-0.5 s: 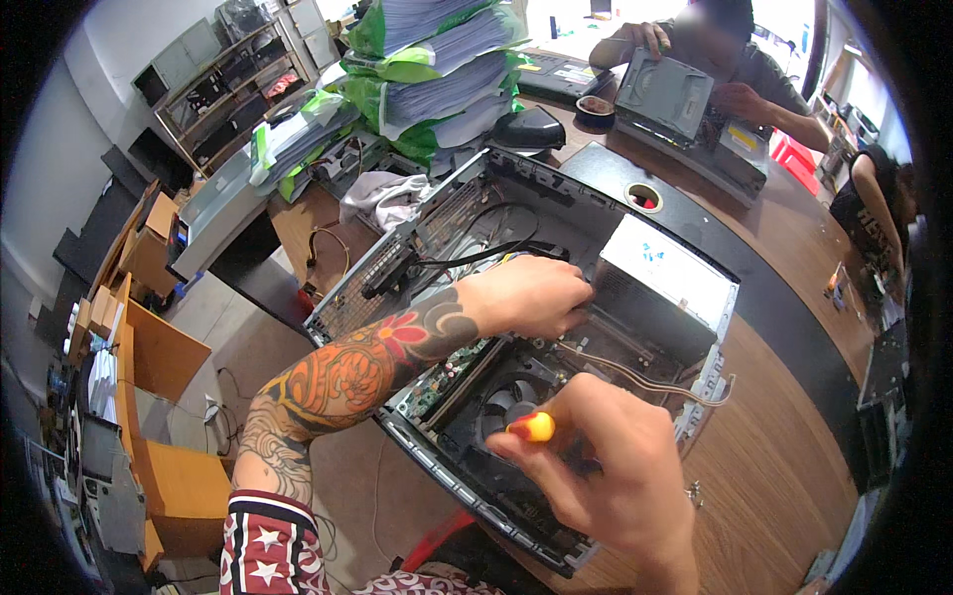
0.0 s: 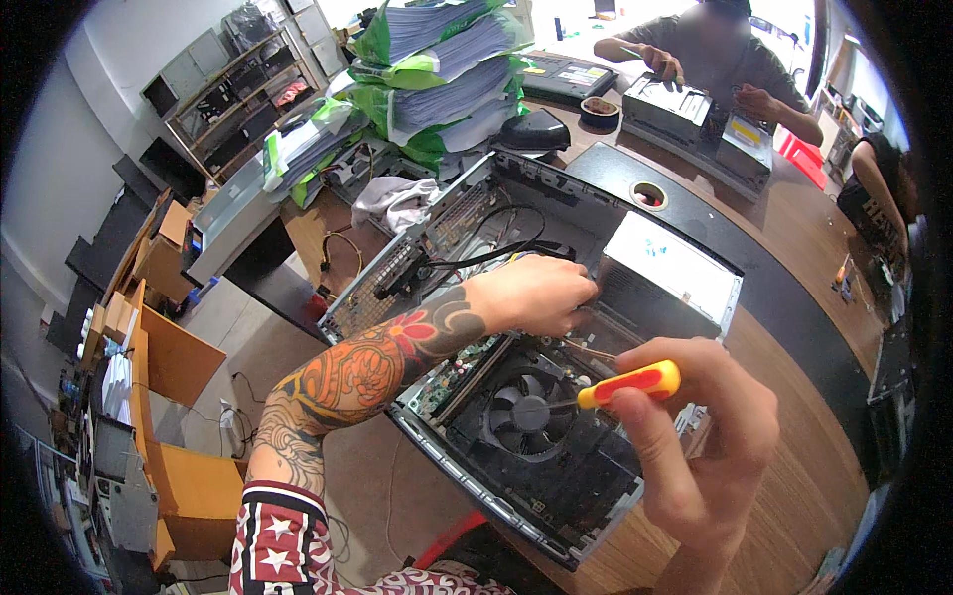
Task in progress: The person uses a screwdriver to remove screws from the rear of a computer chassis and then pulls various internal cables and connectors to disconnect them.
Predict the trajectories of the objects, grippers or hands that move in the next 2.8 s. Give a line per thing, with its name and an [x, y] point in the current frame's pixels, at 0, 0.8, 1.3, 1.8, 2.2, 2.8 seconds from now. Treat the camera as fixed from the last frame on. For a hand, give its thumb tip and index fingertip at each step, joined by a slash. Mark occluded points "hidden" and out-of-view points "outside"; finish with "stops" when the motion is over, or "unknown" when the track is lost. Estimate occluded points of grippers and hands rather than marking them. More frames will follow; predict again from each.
yellow and red screwdriver: [614, 391] [532, 399] [484, 425] [504, 394] [486, 404] [458, 420]
right hand: [610, 393]/[620, 366] [524, 405]/[554, 387] [469, 443]/[498, 429] [495, 414]/[511, 402] [485, 423]/[493, 408] [466, 450]/[464, 427]

